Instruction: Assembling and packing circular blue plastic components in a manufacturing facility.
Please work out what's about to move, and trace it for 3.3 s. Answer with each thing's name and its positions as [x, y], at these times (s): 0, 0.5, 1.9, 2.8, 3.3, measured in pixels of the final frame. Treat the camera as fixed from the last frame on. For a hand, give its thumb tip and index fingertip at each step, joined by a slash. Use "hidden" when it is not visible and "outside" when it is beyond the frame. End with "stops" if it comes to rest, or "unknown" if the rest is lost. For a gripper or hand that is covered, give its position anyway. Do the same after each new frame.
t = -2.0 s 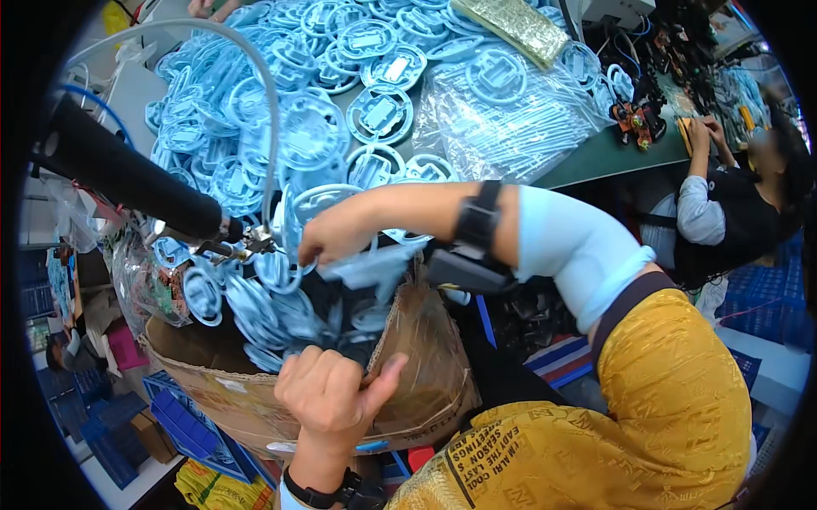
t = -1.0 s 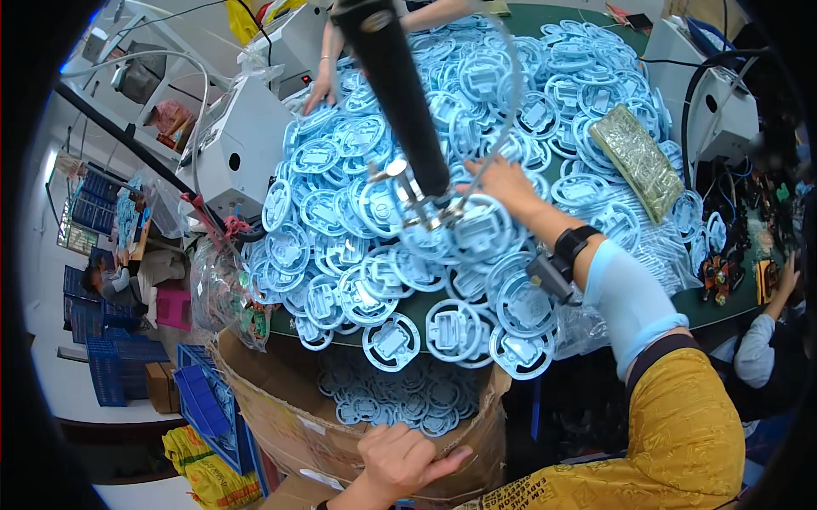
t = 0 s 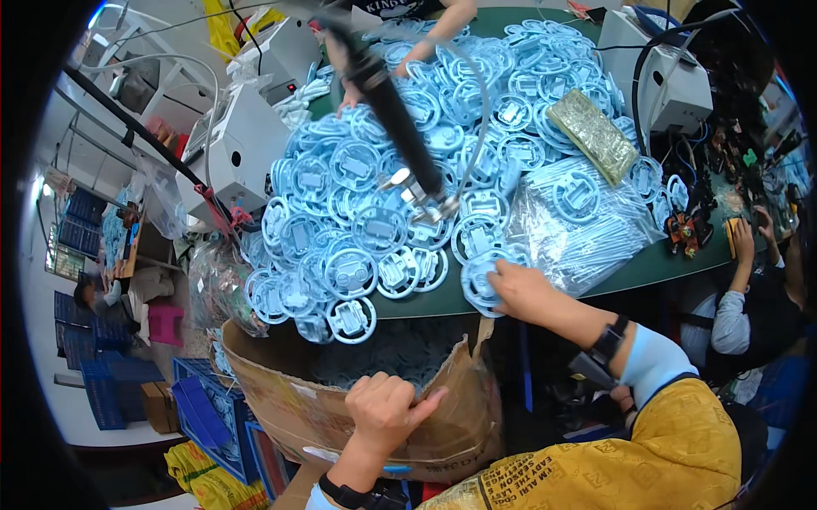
large open cardboard box: [364, 402] [364, 390] [375, 385] [371, 393] [368, 407]
pile of round light-blue plastic parts: [402, 185] [405, 205] [401, 182] [405, 163] [405, 163]
left hand: [438, 391]/[405, 408] [428, 390]/[393, 405] [414, 383]/[382, 399] [406, 370]/[374, 387] [396, 355]/[367, 372]
right hand: [495, 310]/[490, 278] [527, 177]/[537, 159] [465, 285]/[463, 270] [453, 235]/[457, 230] [355, 125]/[370, 92]

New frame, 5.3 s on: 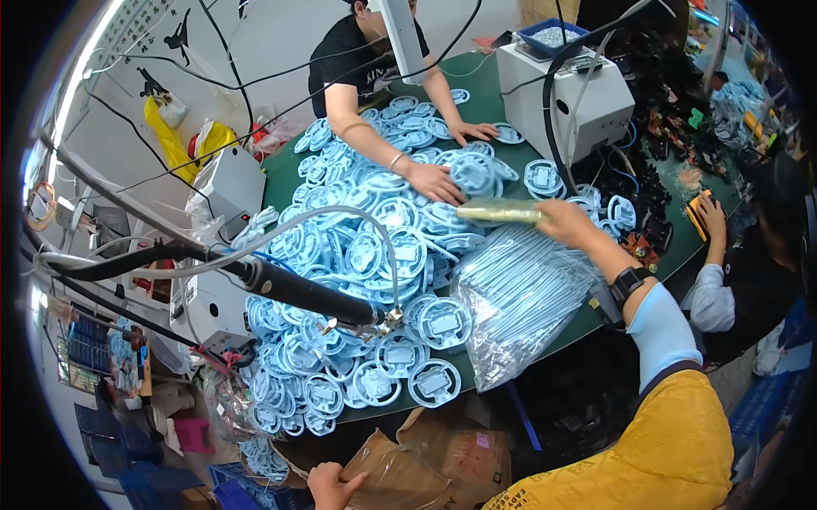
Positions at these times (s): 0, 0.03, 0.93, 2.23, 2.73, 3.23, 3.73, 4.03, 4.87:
large open cardboard box: [398, 459] [398, 459] [405, 472] [427, 438] [421, 450] [428, 451] [428, 451] [412, 451] [364, 459]
flat gold tape-wrapped board: [503, 212] [502, 209] [447, 177] [457, 182] stops
pile of round light-blue plastic parts: [364, 268] [364, 268] [351, 306] [346, 337] [330, 348] [315, 335] [340, 338] [350, 322] [300, 336]
left hand: [365, 476]/[338, 480] [365, 475]/[338, 479] [380, 479]/[354, 483] [467, 482]/[461, 479] [446, 496]/[437, 490] [283, 437]/[263, 441] [339, 458]/[319, 446] [323, 469]/[321, 463] [364, 475]/[350, 463]
right hand: [538, 227]/[535, 205] [539, 219]/[538, 202] [463, 193]/[470, 174] [460, 392]/[485, 345] [426, 458]/[420, 434] [328, 365]/[322, 337] [361, 429]/[362, 409] [269, 307]/[260, 289] [261, 406]/[253, 389]

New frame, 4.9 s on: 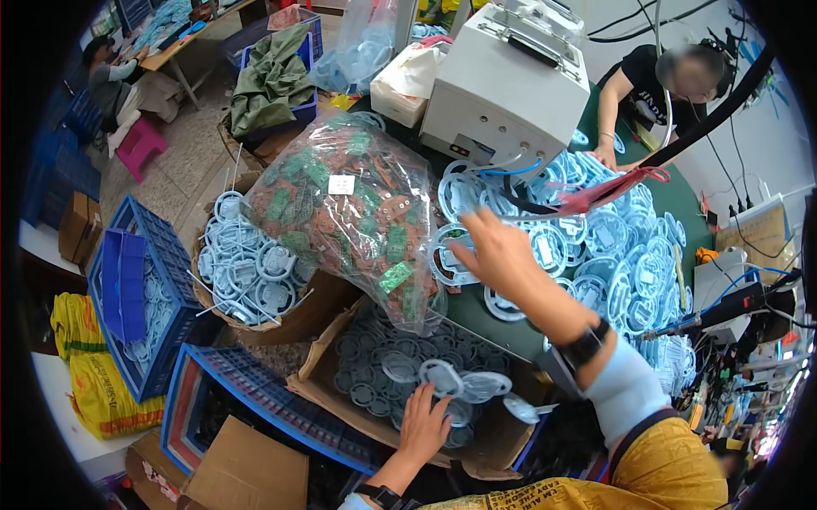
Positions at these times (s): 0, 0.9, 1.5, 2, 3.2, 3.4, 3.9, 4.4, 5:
large open cardboard box: [415, 389] [415, 389] [415, 389] [415, 389] [380, 387] [380, 387] [410, 384] [441, 392] [460, 414]
pile of round light-blue plastic parts: [581, 249] [593, 288] [579, 291] [584, 273] [584, 273] [584, 273] [584, 273] [584, 273] [594, 272]
left hand: [448, 419]/[446, 397] [527, 381]/[530, 340] [552, 347]/[549, 317] [487, 413]/[485, 388] [397, 465]/[369, 453] [399, 464]/[370, 451] [381, 458]/[350, 444] [386, 432]/[378, 410] [569, 353]/[575, 296]
right hand: [451, 254]/[463, 224] [532, 328]/[536, 299] [570, 334]/[574, 309] [467, 348]/[455, 320] [389, 352]/[381, 335] [395, 351]/[388, 342] [431, 413]/[426, 401] [527, 459]/[528, 444] [622, 382]/[636, 352]

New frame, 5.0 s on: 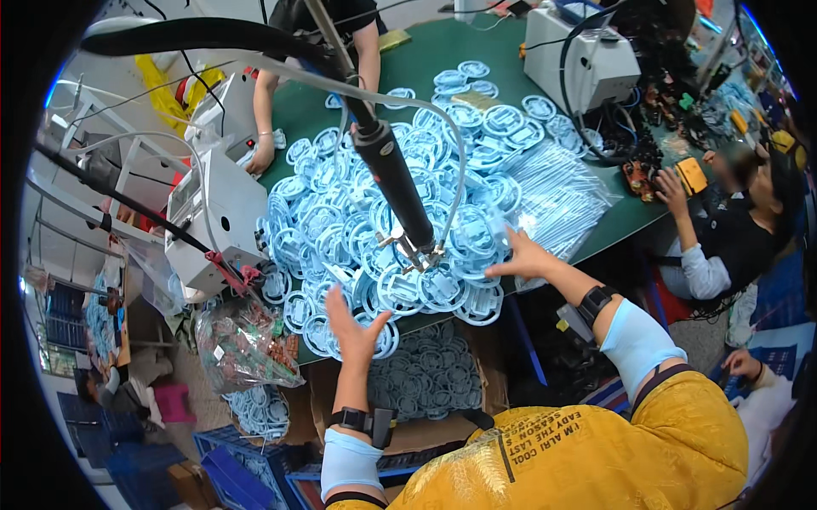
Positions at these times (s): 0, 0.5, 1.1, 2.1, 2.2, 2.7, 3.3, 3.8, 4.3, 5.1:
flat gold tape-wrapped board: [475, 101] [475, 101] [475, 101] [475, 101] [475, 101] [475, 101] [475, 101] [427, 124] [592, 141] [536, 80]
black electric screwdriver: [394, 185] [337, 198] [293, 271] [304, 249] [297, 260] [283, 274] [306, 253] [296, 267] [310, 241] [313, 248]
pile of round light-blue plastic parts: [383, 223] [398, 220] [392, 218] [392, 219] [380, 217] [418, 152] [415, 157] [460, 136] stops
left hand: [388, 314]/[336, 287] [390, 277]/[364, 261] [361, 335]/[336, 325] [367, 321]/[339, 305] [358, 321]/[331, 307] [350, 323]/[320, 309] [368, 309]/[331, 295] [368, 319]/[330, 307] [375, 300]/[343, 280] [382, 310]/[347, 291]
right hand: [489, 276]/[503, 224] [445, 323]/[450, 262] [430, 176]/[441, 142] [458, 307]/[465, 268] [432, 338]/[431, 301] [491, 134]/[503, 111] [497, 147]/[502, 141] [447, 133]/[453, 132] [628, 172]/[632, 161] [559, 103]/[563, 104]

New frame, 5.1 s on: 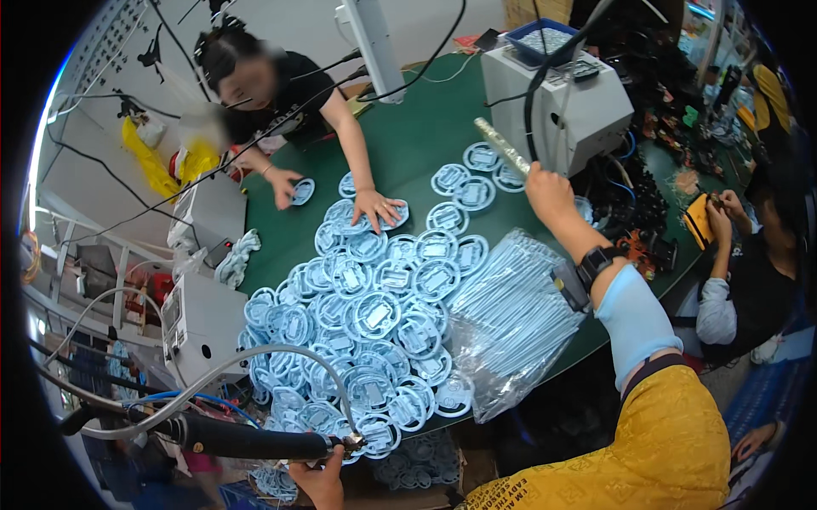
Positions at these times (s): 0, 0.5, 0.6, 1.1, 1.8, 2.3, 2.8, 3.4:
flat gold tape-wrapped board: [504, 148] [417, 206] [399, 221] [360, 312] [380, 408] [403, 418] [456, 236] [342, 358]
black electric screwdriver: [249, 441] [246, 449] [247, 453] [264, 412] [290, 379] [331, 376] [339, 384] [342, 384]
pile of round light-blue plastic parts: [357, 331] [335, 340] [330, 355] [329, 419] [271, 477] [274, 435] [280, 432] [275, 448]
left hand: [336, 450]/[305, 433] [334, 456]/[305, 444] [333, 460]/[309, 450] [345, 465]/[324, 460] [345, 472]/[315, 456] [372, 452]/[357, 440] [369, 456]/[345, 440] [366, 485]/[337, 464]
right hand: [535, 175]/[540, 176] [450, 222]/[452, 221] [433, 239]/[434, 236] [391, 333]/[393, 330] [409, 414]/[417, 398] [417, 418]/[426, 399] [458, 245]/[472, 233] [378, 378]/[374, 367]

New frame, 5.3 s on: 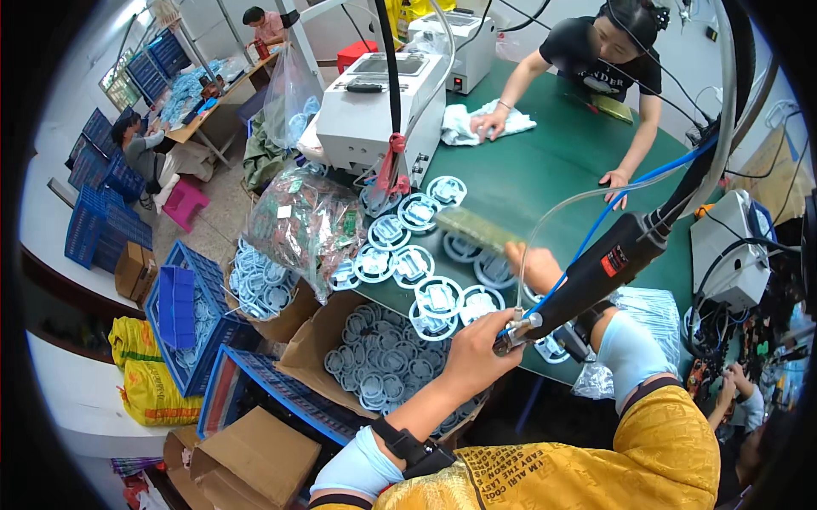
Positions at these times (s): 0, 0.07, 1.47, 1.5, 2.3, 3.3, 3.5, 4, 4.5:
flat gold tape-wrapped board: [479, 232] [461, 248] [550, 336] [542, 337] [546, 302] [498, 443] [499, 444] [506, 477] [545, 401]
black electric screwdriver: [594, 274] [587, 274] [692, 366] stops
pile of round light-blue plastic parts: [415, 261] [419, 269] [468, 285] [467, 280] [436, 296] [456, 304] [423, 314] [378, 289] [399, 299]
left hand: [521, 344]/[517, 313] [520, 341]/[517, 310] [466, 224]/[455, 198] [468, 228]/[459, 204] [455, 307]/[451, 266] [449, 326]/[450, 285] [425, 345]/[430, 314] [422, 259]/[429, 230] [430, 336]/[433, 308]
right hand: [521, 260]/[521, 250] [511, 280]/[510, 268] [561, 390]/[574, 382] [555, 389]/[569, 380] [560, 355]/[570, 341] [494, 482]/[505, 478] [491, 485]/[496, 481] [489, 507]/[495, 506] [538, 447]/[543, 444]

